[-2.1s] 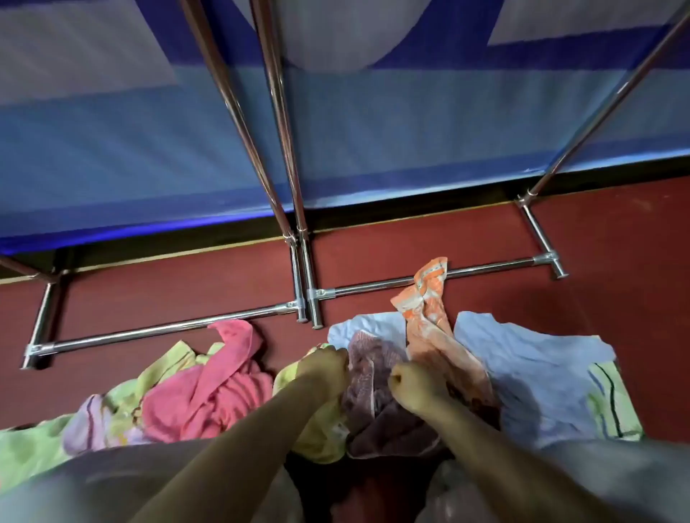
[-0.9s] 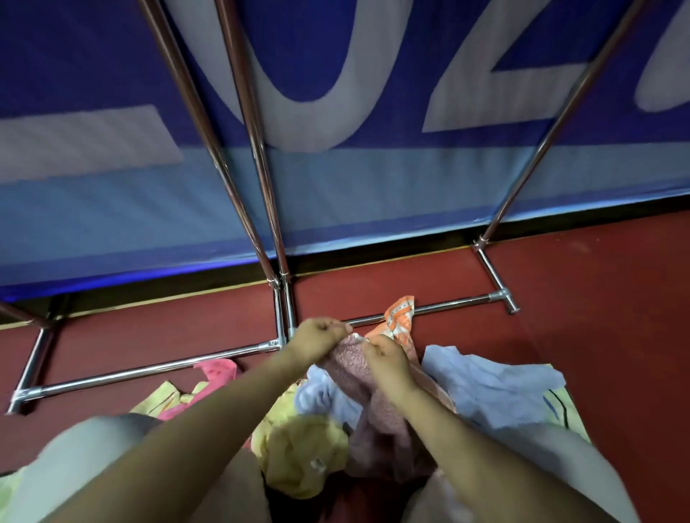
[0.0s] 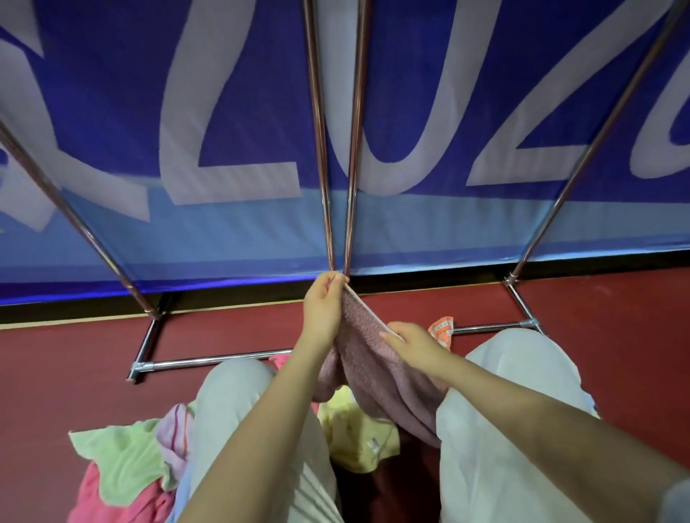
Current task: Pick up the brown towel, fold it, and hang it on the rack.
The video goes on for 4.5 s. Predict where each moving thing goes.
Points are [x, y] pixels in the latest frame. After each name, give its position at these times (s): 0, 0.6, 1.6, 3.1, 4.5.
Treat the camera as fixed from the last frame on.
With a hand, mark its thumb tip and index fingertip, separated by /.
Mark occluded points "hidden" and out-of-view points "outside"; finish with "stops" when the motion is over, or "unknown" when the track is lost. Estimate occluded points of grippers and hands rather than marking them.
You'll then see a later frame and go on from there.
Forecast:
pinkish-brown patterned towel: [377, 367] [378, 362] [433, 329] [384, 352] [409, 352]
left hand: [340, 277]/[349, 284] [269, 269]/[279, 266] [397, 287]/[407, 298] [320, 280]/[325, 289] [394, 297]/[400, 311]
right hand: [381, 332]/[394, 344] [411, 336]/[411, 345] [435, 293]/[434, 289] [408, 337]/[417, 341] [412, 295]/[410, 297]

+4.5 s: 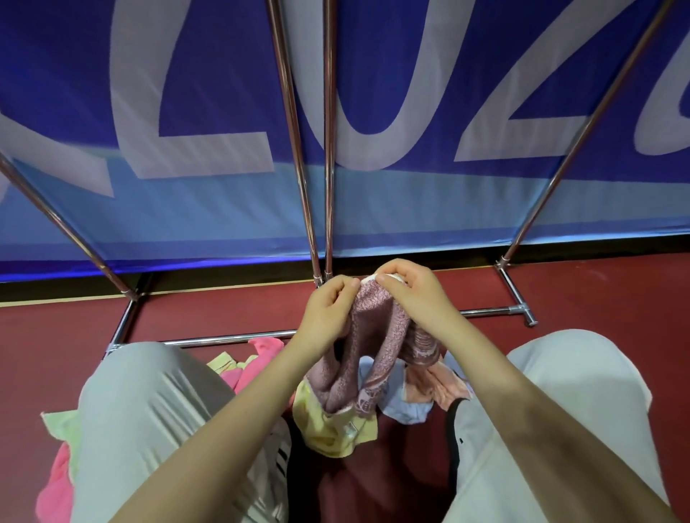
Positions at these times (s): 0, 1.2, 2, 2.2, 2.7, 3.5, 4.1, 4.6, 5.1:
pinkish-brown patterned towel: [369, 340] [368, 334] [363, 325] [361, 333] [359, 321] [368, 330] [358, 355] [372, 329] [364, 336]
left hand: [356, 279]/[361, 295] [310, 278]/[320, 273] [328, 283]/[338, 263] [335, 269]/[339, 255] [337, 254]/[332, 242] [331, 261]/[344, 260] [330, 270]/[342, 265] [337, 270]/[351, 264] [349, 265]/[363, 260]
right hand: [377, 277]/[374, 279] [446, 271]/[438, 271] [391, 291]/[384, 277] [373, 289]/[367, 283] [346, 271]/[351, 274] [359, 269]/[369, 277] [356, 292]/[347, 283] [368, 266]/[371, 284] [360, 268]/[353, 277]

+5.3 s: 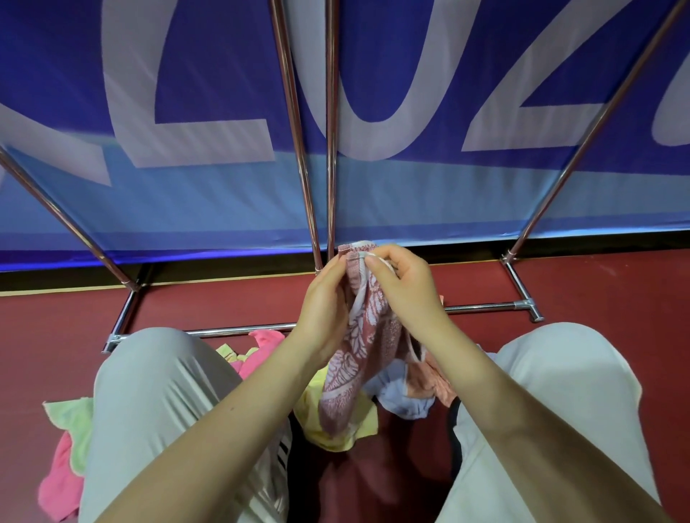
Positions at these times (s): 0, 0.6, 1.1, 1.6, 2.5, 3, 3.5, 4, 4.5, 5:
pinkish-brown patterned towel: [361, 334] [359, 338] [309, 318] [308, 329] [360, 311] [358, 327] [348, 328] [349, 303] [365, 332] [364, 303]
left hand: [354, 262]/[371, 260] [330, 246]/[350, 253] [230, 228]/[243, 236] [242, 240]/[254, 248] [247, 276]/[260, 272] [255, 274]/[270, 266] [240, 270]/[247, 280] [237, 260]/[253, 264] [272, 266]/[282, 270] [349, 259]/[370, 256]
right hand: [368, 258]/[363, 264] [360, 276]/[364, 280] [369, 317]/[367, 297] [392, 317]/[404, 323] [429, 274]/[436, 278] [424, 277]/[432, 281] [435, 278]/[437, 281] [444, 257]/[463, 254] [435, 270]/[439, 278] [382, 257]/[389, 270]

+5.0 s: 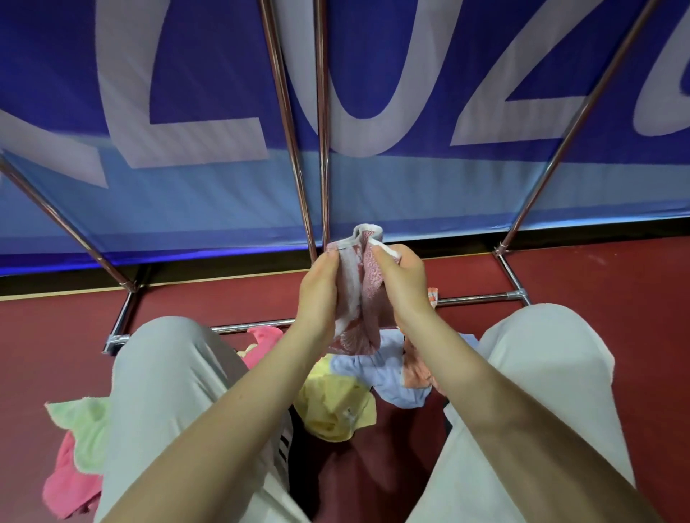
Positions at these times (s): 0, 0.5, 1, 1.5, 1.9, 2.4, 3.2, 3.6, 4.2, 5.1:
pinkish-brown patterned towel: [358, 291] [363, 300] [363, 297] [374, 311] [373, 309] [352, 298] [345, 310] [321, 298] [296, 295] [355, 306]
left hand: [342, 249]/[362, 246] [341, 248]/[360, 251] [335, 245]/[360, 247] [349, 253]/[367, 253] [366, 247]/[381, 256] [330, 232]/[341, 249] [317, 237]/[344, 243] [252, 205]/[281, 213] [198, 216]/[225, 215] [301, 231]/[317, 237]
right hand: [375, 247]/[381, 259] [362, 253]/[354, 240] [377, 243]/[372, 241] [379, 249]/[365, 243] [375, 250]/[380, 249] [375, 270]/[379, 265] [380, 273]/[398, 235] [342, 328]/[344, 316] [356, 326]/[356, 320] [384, 258]/[391, 244]

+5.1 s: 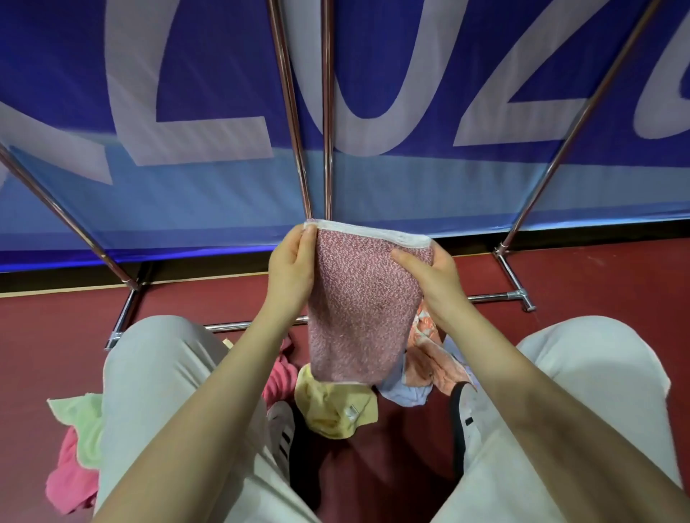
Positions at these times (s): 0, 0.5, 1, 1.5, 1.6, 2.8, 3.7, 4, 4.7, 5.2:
pinkish-brown patterned towel: [361, 302] [373, 313] [383, 296] [384, 292] [384, 291] [332, 271] [273, 265] [282, 260] [373, 176] outside
left hand: [308, 227]/[324, 233] [329, 258]/[347, 260] [356, 245]/[376, 239] [359, 233]/[378, 227] [354, 231]/[376, 227] [301, 209]/[316, 205] [211, 205]/[228, 200] [247, 204]/[262, 197] [297, 99]/[311, 95] [420, 1]/outside
right hand: [390, 255]/[397, 241] [395, 260]/[404, 273] [389, 239]/[392, 256] [389, 236]/[377, 238] [380, 243]/[377, 235] [334, 322]/[339, 301] [337, 377]/[352, 387] [348, 319]/[340, 305] [400, 175]/[399, 182] outside

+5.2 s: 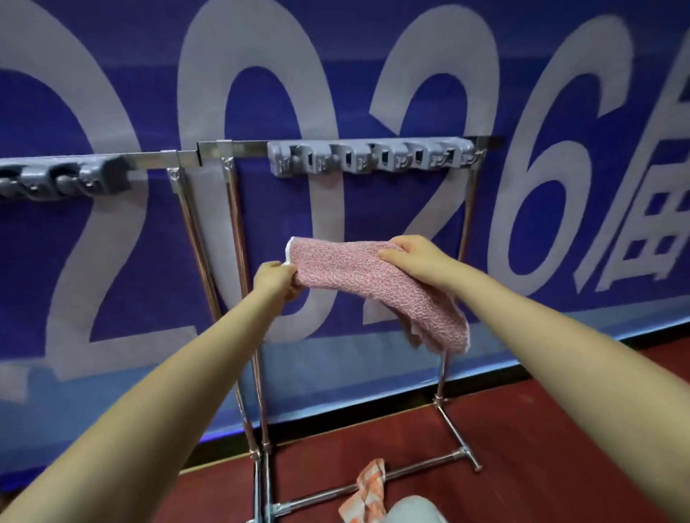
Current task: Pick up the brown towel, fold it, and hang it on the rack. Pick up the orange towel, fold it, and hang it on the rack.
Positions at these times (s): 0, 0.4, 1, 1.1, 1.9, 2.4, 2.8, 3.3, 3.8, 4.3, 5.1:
pinkish-brown patterned towel: [377, 275] [478, 210] [479, 161] [478, 164] [478, 186] [477, 181] [470, 185] [470, 185] hidden hidden hidden
orange patterned towel: [367, 494] [367, 494] [367, 494] [367, 494] [367, 494] [367, 494] [367, 494] [367, 494] [367, 494] outside [338, 515]
left hand: [290, 275]/[296, 274] [403, 190]/[401, 181] [444, 168]/[453, 182] [449, 169]/[454, 182] [461, 181]/[465, 189] [442, 184]/[452, 194] [416, 212]/[431, 229] [324, 369]/[336, 386] [311, 487]/[320, 499] [336, 514]/outside [304, 471]/[310, 474]
right hand: [379, 251]/[385, 263] [452, 181]/[456, 192] [466, 138]/[464, 146] [468, 147]/[467, 153] [486, 148]/[474, 158] [521, 162]/[508, 166] [459, 238]/[451, 246] [361, 389]/[363, 395] [362, 497]/[360, 506] outside [318, 464]/[315, 470]

